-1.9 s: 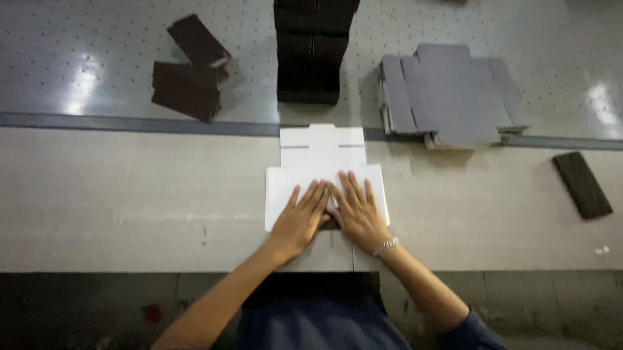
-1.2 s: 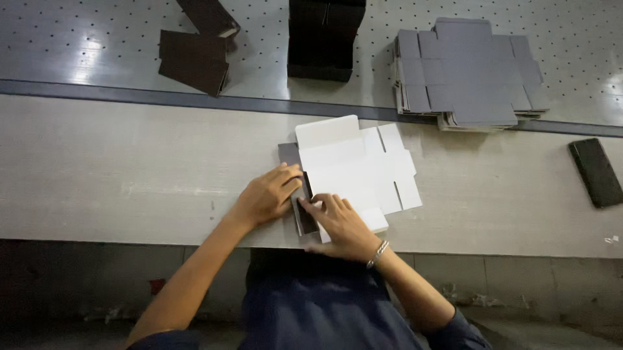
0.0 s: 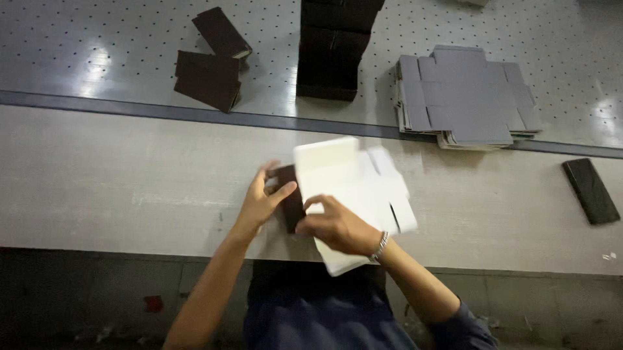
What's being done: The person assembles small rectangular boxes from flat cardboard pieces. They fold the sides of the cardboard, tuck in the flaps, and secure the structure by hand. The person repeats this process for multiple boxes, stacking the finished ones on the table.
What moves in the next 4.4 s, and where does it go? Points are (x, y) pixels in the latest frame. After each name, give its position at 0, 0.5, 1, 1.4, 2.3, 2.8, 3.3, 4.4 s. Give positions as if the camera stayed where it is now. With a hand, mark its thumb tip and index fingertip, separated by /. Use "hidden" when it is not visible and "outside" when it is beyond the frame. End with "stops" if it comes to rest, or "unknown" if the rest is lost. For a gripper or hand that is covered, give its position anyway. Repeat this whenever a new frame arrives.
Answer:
white and dark brown cardboard box blank: (343, 199) (297, 159) (313, 190) (313, 185) (334, 192) (350, 169) (356, 166) (346, 179)
left hand: (300, 185)/(279, 160) (338, 199)/(314, 193) (365, 209)/(376, 191) (349, 197)/(354, 181) (315, 264)/(320, 218) (323, 200)/(321, 168) (343, 193)/(345, 189) (321, 237)/(326, 234)
right hand: (306, 230)/(303, 233) (331, 212)/(330, 196) (365, 206)/(362, 200) (370, 191)/(369, 173) (345, 266)/(328, 231) (365, 207)/(364, 190) (368, 195)/(367, 176) (357, 243)/(352, 238)

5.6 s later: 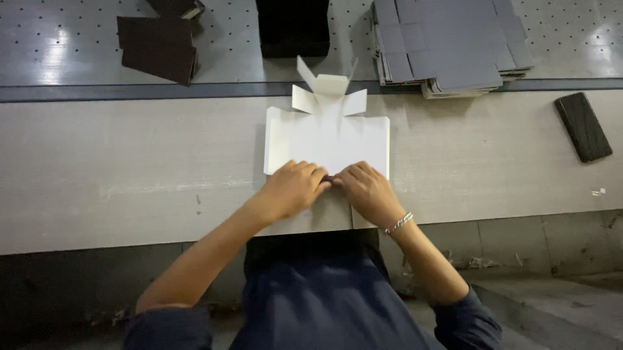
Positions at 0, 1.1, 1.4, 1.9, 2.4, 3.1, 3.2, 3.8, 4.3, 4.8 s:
white and dark brown cardboard box blank: (328, 141) (328, 134) (332, 138) (316, 139) (318, 139) (288, 124) (286, 135) (286, 164) (286, 154) (284, 148)
left hand: (329, 185)/(325, 175) (332, 183)/(330, 159) (304, 173)/(300, 174) (276, 185)/(273, 166) (276, 155)/(246, 117) (279, 179)/(261, 178) (300, 190)/(287, 181) (336, 185)/(346, 164) (328, 177)/(319, 137) (211, 205)/(224, 180)
right hand: (335, 181)/(339, 181) (337, 178)/(335, 157) (319, 208)/(307, 183) (308, 184)/(284, 165) (273, 151)/(276, 125) (297, 212)/(296, 195) (311, 201)/(300, 184) (357, 185)/(337, 174) (339, 155)/(347, 128) (340, 147)/(343, 142)

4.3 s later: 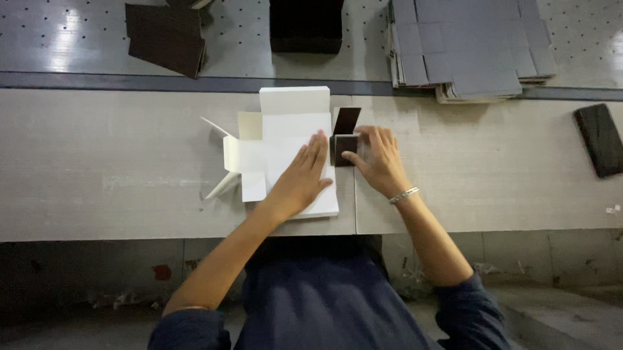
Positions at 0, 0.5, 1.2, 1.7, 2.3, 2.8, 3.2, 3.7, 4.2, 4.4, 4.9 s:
white and dark brown cardboard box blank: (292, 154) (291, 148) (296, 144) (296, 143) (295, 143) (296, 133) (292, 125) (294, 120) (303, 134) (303, 141) (310, 135)
left hand: (333, 180)/(327, 139) (213, 201)/(228, 177) (287, 167)/(291, 161) (285, 161)/(277, 162) (277, 173)/(287, 161) (262, 184)/(288, 158) (273, 159)/(264, 109) (270, 147)/(271, 139) (275, 173)/(281, 156) (293, 169)/(291, 172) (280, 156)/(286, 150)
right hand: (346, 157)/(357, 131) (348, 149)/(351, 145) (311, 157)/(307, 153) (309, 157)/(313, 157) (319, 187)/(307, 155) (329, 163)/(310, 154) (320, 140)/(322, 117) (308, 157)/(316, 143) (298, 168)/(309, 169) (300, 179)/(308, 181) (325, 171)/(323, 141)

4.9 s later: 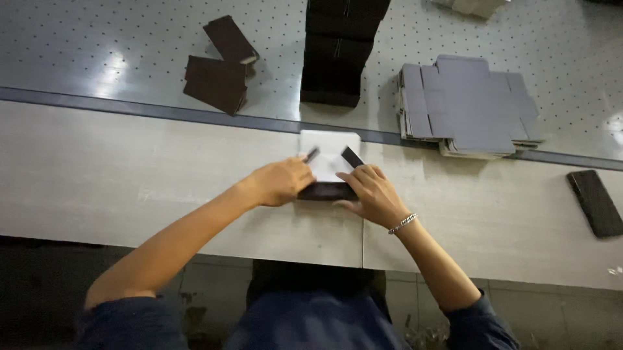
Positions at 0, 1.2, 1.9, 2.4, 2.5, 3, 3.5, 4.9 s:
left hand: (301, 186)/(307, 182) (314, 193)/(317, 189) (314, 189)/(321, 187) (320, 188)/(322, 187) (320, 187)/(320, 188) (318, 185)/(326, 186) stops
right hand: (340, 203)/(340, 176) (346, 193)/(340, 190) (337, 194)/(337, 189) (337, 188)/(335, 186) (335, 190)/(335, 177) (337, 189)/(340, 186) (340, 191)/(339, 181) (337, 188)/(340, 189)

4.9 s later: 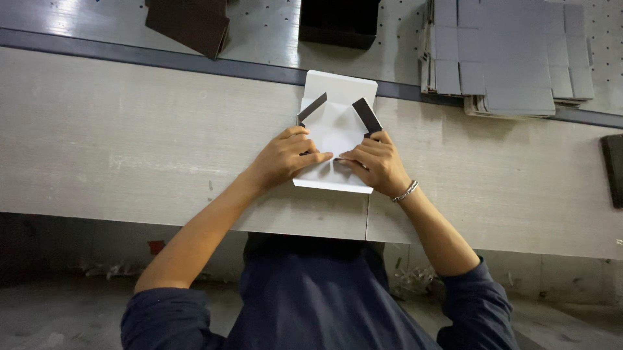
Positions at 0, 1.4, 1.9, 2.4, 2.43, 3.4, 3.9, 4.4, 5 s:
left hand: (319, 154)/(329, 156) (323, 163)/(316, 162) (326, 155)/(321, 134) (330, 170)/(325, 159) (325, 175)/(322, 160) (311, 187)/(314, 176) (323, 188)/(320, 180) (321, 187)/(323, 177) (327, 181)/(325, 168)
right hand: (340, 158)/(345, 159) (357, 168)/(353, 163) (357, 151)/(361, 150) (341, 173)/(340, 164) (339, 176)/(341, 164) (340, 176)/(346, 177) (330, 188)/(341, 180) (332, 189)/(344, 178) (358, 187)/(365, 165)

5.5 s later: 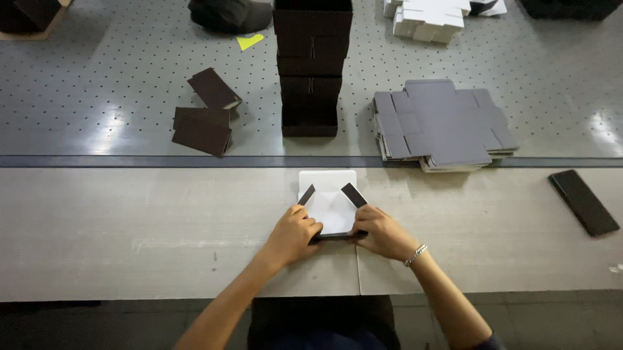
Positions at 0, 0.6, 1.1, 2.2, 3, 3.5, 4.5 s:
white and dark brown cardboard box blank: (329, 209) (332, 210) (336, 208) (337, 218) (343, 222) (323, 221) (321, 207)
left hand: (326, 245)/(316, 232) (330, 243)/(320, 234) (324, 244)/(333, 235) (342, 268)/(328, 248) (319, 259)/(326, 242) (308, 218)/(305, 209) (310, 202)/(304, 201)
right hand: (353, 244)/(355, 237) (352, 242)/(353, 239) (355, 241)/(353, 243) (357, 267)/(347, 251) (343, 246)/(343, 245) (340, 216)/(342, 214) (326, 206)/(337, 202)

